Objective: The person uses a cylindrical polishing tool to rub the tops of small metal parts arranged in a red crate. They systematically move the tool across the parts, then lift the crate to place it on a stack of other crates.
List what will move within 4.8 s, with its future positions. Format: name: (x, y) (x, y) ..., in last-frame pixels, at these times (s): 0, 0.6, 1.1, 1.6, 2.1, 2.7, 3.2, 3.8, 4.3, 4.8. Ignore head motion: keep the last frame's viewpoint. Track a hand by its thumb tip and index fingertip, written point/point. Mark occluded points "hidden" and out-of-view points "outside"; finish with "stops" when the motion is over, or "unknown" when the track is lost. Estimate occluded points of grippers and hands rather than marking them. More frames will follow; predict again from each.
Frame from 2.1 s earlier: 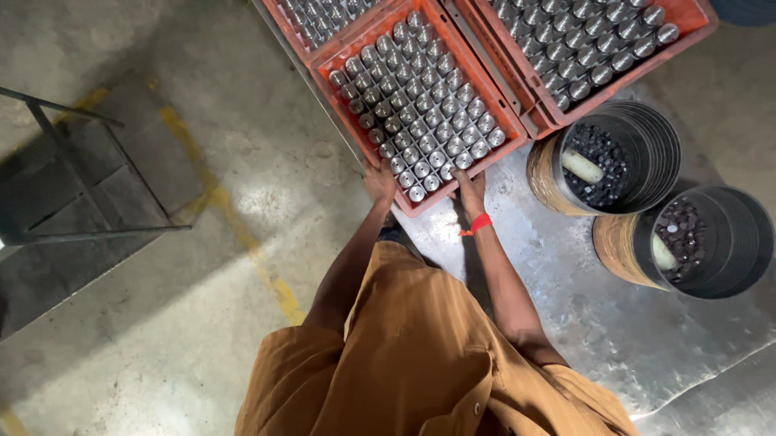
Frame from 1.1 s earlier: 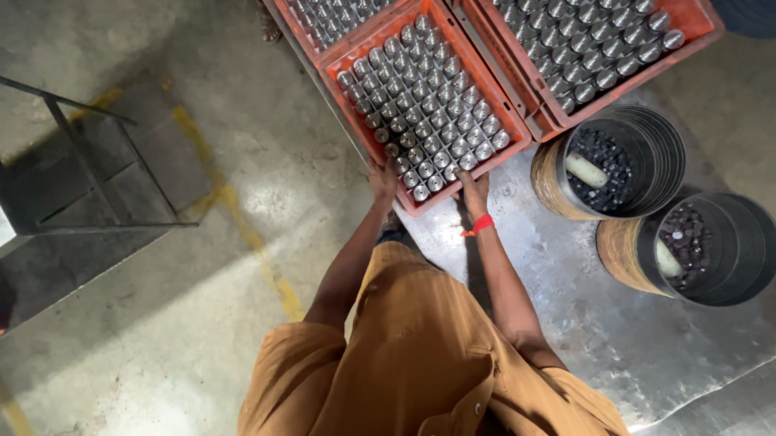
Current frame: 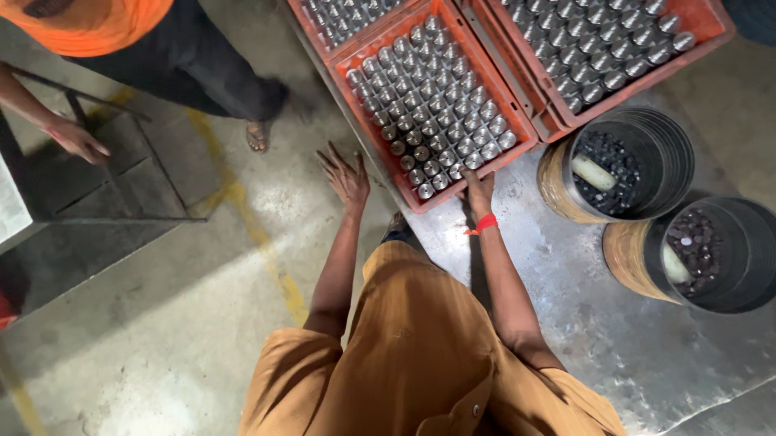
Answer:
red crate of metal parts: (430, 107) (434, 108) (433, 107) (430, 105) (435, 112) (467, 190) (482, 263) (532, 310) (541, 302) (534, 313)
left hand: (360, 141)/(320, 127) outside (352, 127)/(304, 118) (383, 118)/(360, 122) (364, 128)/(335, 126) (387, 144)/(368, 117) (440, 198)/(440, 187) (501, 241)/(487, 231) (503, 227)/(486, 217) (543, 216)/(547, 206)
right hand: (461, 158)/(479, 147) (460, 143)/(492, 123) (460, 154)/(475, 137) (462, 161)/(473, 157) (464, 176)/(471, 175) (504, 253)/(507, 252) (547, 319)/(535, 321) (600, 361)/(583, 369) (605, 350)/(588, 354) (592, 361)/(598, 387)

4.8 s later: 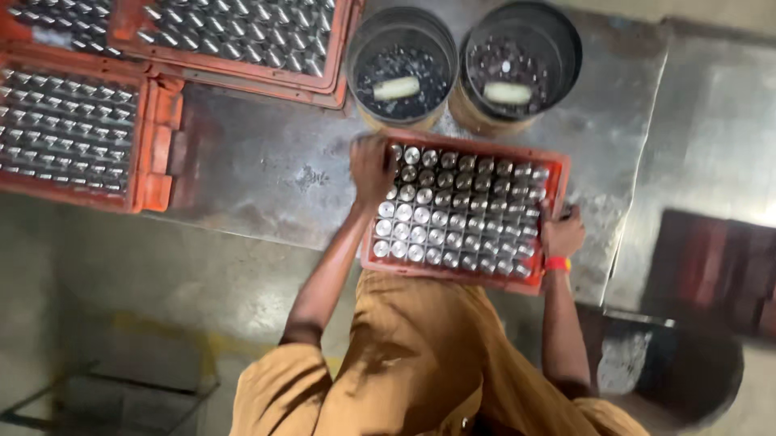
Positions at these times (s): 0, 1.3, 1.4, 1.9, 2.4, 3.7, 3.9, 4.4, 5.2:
round tin of blue-black caps: (401, 70) (394, 78) (394, 76) (395, 82) (399, 87) (462, 81) (465, 81) stops
round tin of brownish caps: (515, 67) (515, 67) (515, 67) (515, 67) (526, 73) (593, 73) stops
left hand: (394, 144)/(388, 135) (428, 126)/(424, 81) (432, 125)/(428, 82) (431, 129)/(425, 90) (451, 115)/(441, 83) (490, 116)/(489, 102) (495, 100)/(493, 89) (371, 191)/(346, 189) (372, 180)/(357, 182)
right hand: (541, 197)/(564, 208) (564, 203)/(556, 209) (564, 204)/(556, 209) (564, 196)/(573, 191) (496, 115)/(500, 104) (557, 118)/(574, 95) (559, 158)/(571, 148) (526, 199)/(536, 199) (526, 197)/(537, 199)

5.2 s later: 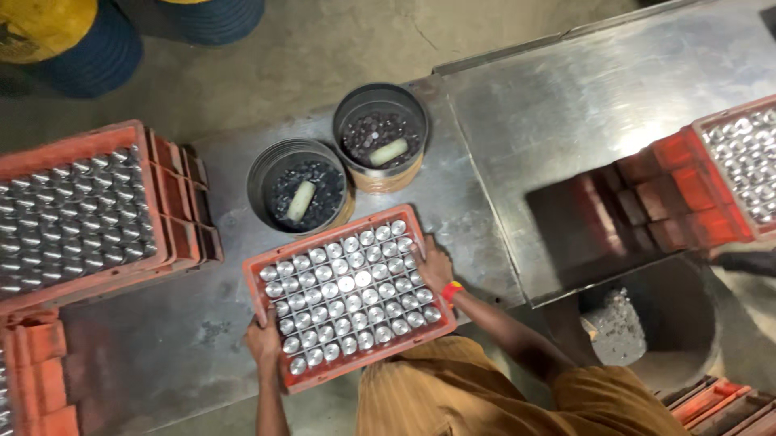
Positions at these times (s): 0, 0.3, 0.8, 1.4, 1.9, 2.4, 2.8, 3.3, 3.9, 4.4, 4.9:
left hand: (273, 301)/(265, 309) (276, 305)/(273, 312) (276, 300)/(273, 309) (271, 301)/(269, 308) (269, 303)/(266, 308) (271, 301)/(268, 305) (273, 302)/(258, 307) (328, 203)/(323, 193) (345, 208)/(333, 184) (342, 198)/(328, 194) (306, 161)/(317, 163)

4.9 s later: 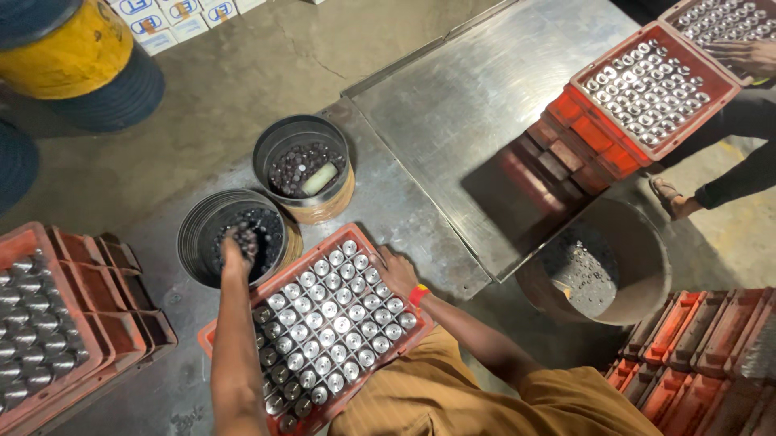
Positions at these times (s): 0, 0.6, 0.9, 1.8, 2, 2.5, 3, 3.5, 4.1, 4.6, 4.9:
handful of small dark caps: (244, 240) (227, 244) (223, 247) (334, 316) (356, 328) (347, 341) (349, 336) (347, 329) (336, 333) (354, 325) (358, 335)
left hand: (236, 211)/(249, 209) (198, 232)/(202, 211) (189, 227)/(195, 213) (336, 317)/(326, 307) (337, 319)/(341, 313) (330, 331)/(342, 316) (333, 325)/(341, 322) (333, 317)/(346, 317) (319, 326)/(329, 312) (342, 318)/(355, 308) (345, 323)/(358, 319)
right hand: (371, 256)/(378, 253) (370, 256)/(377, 251) (368, 256)/(377, 251) (347, 315)/(339, 312) (358, 305)/(354, 298) (364, 245)/(359, 242) (357, 252)/(353, 245) (370, 279)/(364, 271) (370, 261)/(364, 254) (383, 279)/(378, 275) (391, 274)/(383, 268)

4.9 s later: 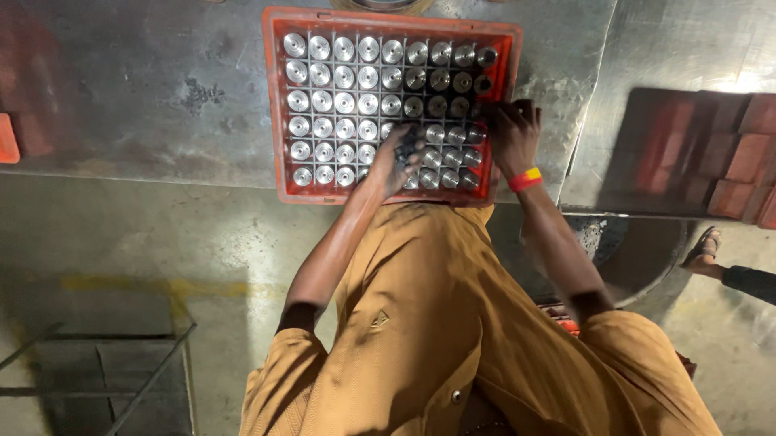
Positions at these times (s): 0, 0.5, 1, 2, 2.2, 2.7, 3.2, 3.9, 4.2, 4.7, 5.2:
handful of small dark caps: (406, 148) (411, 138) (405, 148) (419, 155) (412, 162) (441, 183) (397, 164) (393, 150) (387, 136) (349, 147) (375, 129)
left hand: (405, 127)/(418, 134) (424, 131)/(428, 131) (400, 127)/(412, 134) (418, 138)/(432, 141) (415, 146)/(422, 148) (451, 176)/(455, 159) (395, 146)/(403, 154) (383, 131)/(394, 132) (379, 106)/(392, 112) (345, 119)/(353, 130) (371, 102)/(386, 102)
right hand: (486, 120)/(484, 107) (468, 123)/(471, 109) (484, 136)/(489, 124) (479, 164)/(479, 155) (471, 164)/(470, 156) (453, 187)/(456, 178) (464, 175)/(465, 173) (491, 79)/(495, 57) (446, 115)/(460, 84) (406, 123)/(419, 89) (431, 105)/(448, 68)

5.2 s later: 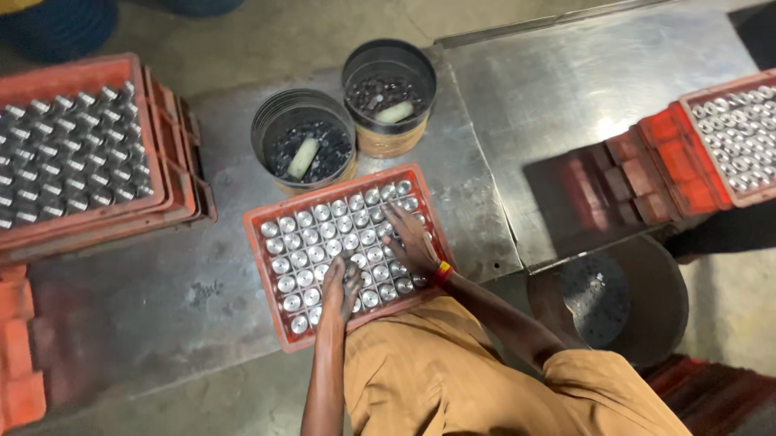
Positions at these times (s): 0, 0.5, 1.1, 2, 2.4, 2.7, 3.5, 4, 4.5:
handful of small dark caps: (349, 277) (373, 271) (365, 282) (364, 280) (369, 276) (377, 265) (370, 278) (387, 279) (378, 288)
left hand: (339, 257)/(350, 252) (372, 263)/(373, 256) (355, 268)/(366, 264) (354, 269)/(359, 268) (364, 260)/(369, 260) (379, 257)/(383, 255) (366, 263)/(373, 262) (384, 264)/(391, 263) (374, 275)/(380, 269)
right hand: (385, 240)/(385, 209) (385, 268)/(380, 261) (395, 197)/(388, 192) (405, 217)/(398, 212) (404, 215)/(398, 211) (404, 238)/(397, 227) (412, 242)/(403, 232) (409, 266)/(405, 259) (419, 256)/(409, 249)

